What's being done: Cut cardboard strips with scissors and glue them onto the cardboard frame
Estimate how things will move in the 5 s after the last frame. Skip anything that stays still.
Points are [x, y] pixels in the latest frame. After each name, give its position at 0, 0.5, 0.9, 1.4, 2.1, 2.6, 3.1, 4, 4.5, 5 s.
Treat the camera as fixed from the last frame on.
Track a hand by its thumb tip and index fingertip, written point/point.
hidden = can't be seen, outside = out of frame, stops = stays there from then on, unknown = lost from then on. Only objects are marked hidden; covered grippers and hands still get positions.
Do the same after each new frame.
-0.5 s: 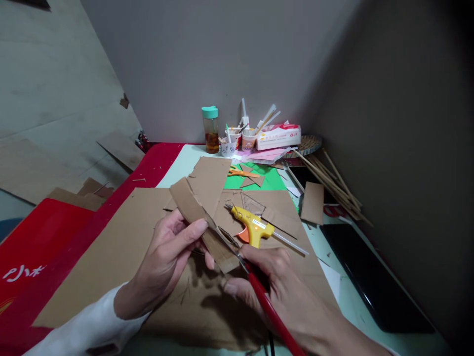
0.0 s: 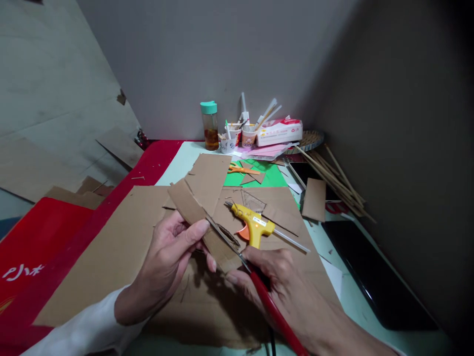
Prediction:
brown cardboard strip: [201, 224] [207, 229] [206, 228] [206, 230] [211, 244] [213, 246] [214, 249] [219, 257] [225, 268] [228, 272]
red-handled scissors: [256, 280] [255, 282] [251, 281] [251, 286] [252, 294] [251, 292] [248, 291] [253, 302] stops
left hand: [214, 220]/[214, 224] [219, 226]/[217, 231] [218, 225]/[216, 231] [206, 218]/[210, 230] [218, 232]/[221, 235] [222, 235]/[216, 248] [224, 232]/[213, 250] [225, 236]/[224, 239] [229, 241]/[225, 249] [230, 243]/[210, 262]
right hand: [225, 272]/[248, 292] [218, 281]/[243, 290] [217, 279]/[235, 286] [215, 283]/[230, 287] [217, 296]/[232, 291] [213, 289]/[235, 291] [215, 265]/[244, 294] [218, 278]/[240, 297] [210, 290]/[226, 283] [216, 279]/[234, 296]

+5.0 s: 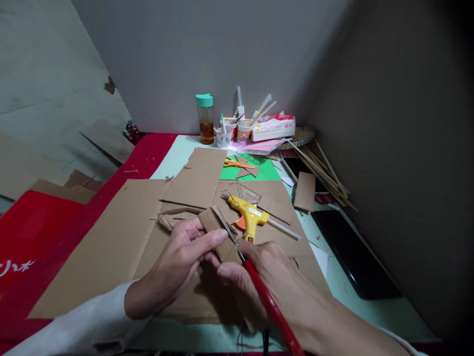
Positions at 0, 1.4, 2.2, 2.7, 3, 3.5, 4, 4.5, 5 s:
brown cardboard strip: [228, 255] [240, 287] [207, 258] [192, 248] [184, 248] [184, 248] [197, 225] [189, 211] [206, 224]
red-handled scissors: [255, 277] [259, 286] [363, 297] [336, 249] [333, 253] [338, 256] stops
left hand: [230, 229]/[211, 247] [238, 246]/[231, 264] [215, 221]/[219, 231] [207, 201]/[222, 210] [191, 192]/[224, 219] [193, 195]/[223, 213] [209, 203]/[218, 219] [195, 191]/[208, 198] [216, 211]/[228, 224]
right hand: [217, 263]/[233, 279] [217, 252]/[235, 294] [320, 271]/[319, 267] [340, 248]/[332, 235] [326, 253]/[315, 236] [242, 265]/[227, 250] [230, 184]/[228, 188] [217, 278]/[216, 281] [325, 286]/[317, 303]

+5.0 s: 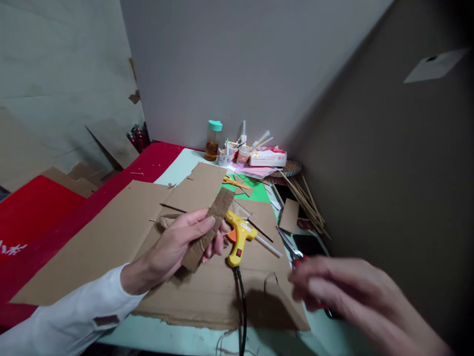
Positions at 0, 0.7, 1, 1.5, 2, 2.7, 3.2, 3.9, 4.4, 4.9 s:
brown cardboard strip: [209, 228] [219, 215] [215, 228] [213, 234] [214, 241] [213, 247] [230, 249] [219, 250] [221, 219] [224, 219]
left hand: [218, 219]/[226, 231] [214, 204]/[217, 200] [224, 215]/[221, 223] [222, 217]/[216, 228] [229, 223]/[224, 232] [228, 226]/[224, 247] [236, 266]/[236, 252] [213, 220]/[234, 205] [226, 230]/[228, 239] [228, 233]/[233, 234]
right hand: [295, 283]/[289, 303] [219, 247]/[226, 253] [216, 256]/[213, 277] [204, 268]/[201, 290] [201, 279]/[194, 299] [199, 290]/[222, 309] [243, 228]/[249, 245] [215, 276]/[225, 311] [220, 249]/[221, 272] [220, 247]/[221, 270]

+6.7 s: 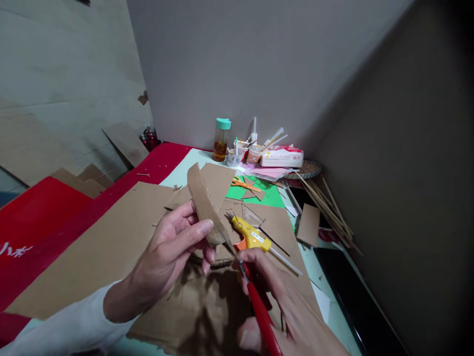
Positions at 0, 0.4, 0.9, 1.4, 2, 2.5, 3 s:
brown cardboard strip: [206, 208] [209, 210] [210, 210] [211, 214] [212, 214] [211, 220] [211, 228]
red-handled scissors: [253, 293] [250, 291] [249, 293] [249, 292] [248, 296] [248, 299] [254, 306]
left hand: [217, 222]/[220, 213] [220, 226]/[225, 216] [223, 228]/[225, 223] [222, 229]/[225, 221] [229, 236]/[227, 238] [227, 243]/[230, 240] [231, 251]/[232, 248]
right hand: [234, 319]/[234, 272] [229, 299]/[228, 271] [230, 293]/[230, 275] [233, 285]/[232, 284] [219, 288]/[220, 288] [216, 292]/[221, 295] [222, 293]/[220, 303]

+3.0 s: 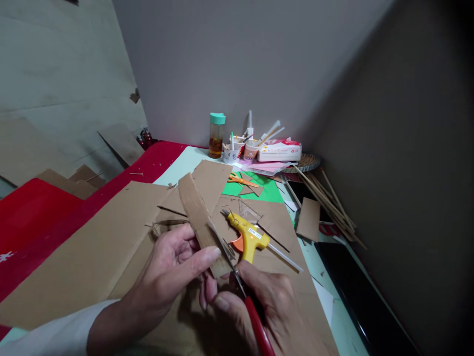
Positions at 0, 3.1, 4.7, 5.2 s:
brown cardboard strip: [201, 224] [215, 264] [210, 253] [213, 258]
red-handled scissors: [250, 307] [256, 316] [240, 303] [252, 320]
left hand: [222, 248]/[224, 245] [222, 245]/[223, 275] [221, 244]/[211, 269] [229, 255]/[217, 268]
right hand: [214, 294]/[213, 305] [222, 323]/[226, 295] [217, 305]/[215, 296] unknown

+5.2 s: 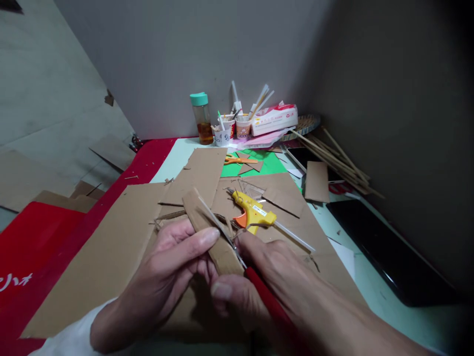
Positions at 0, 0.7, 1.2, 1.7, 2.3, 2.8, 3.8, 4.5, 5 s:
brown cardboard strip: [213, 238] [229, 269] [229, 263] [228, 261] [226, 270] [206, 235] [206, 236] [213, 240] [217, 242]
red-handled scissors: [268, 291] [294, 317] [282, 309] [276, 299] [313, 287] [273, 265] [254, 277] [258, 278] [255, 273]
left hand: [228, 231]/[219, 248] [232, 249]/[217, 270] [242, 258]/[224, 284] [235, 251]/[227, 287] [222, 250]/[229, 256] [210, 222]/[212, 228] [216, 226]/[224, 241] [220, 232]/[215, 261] [225, 230]/[213, 270]

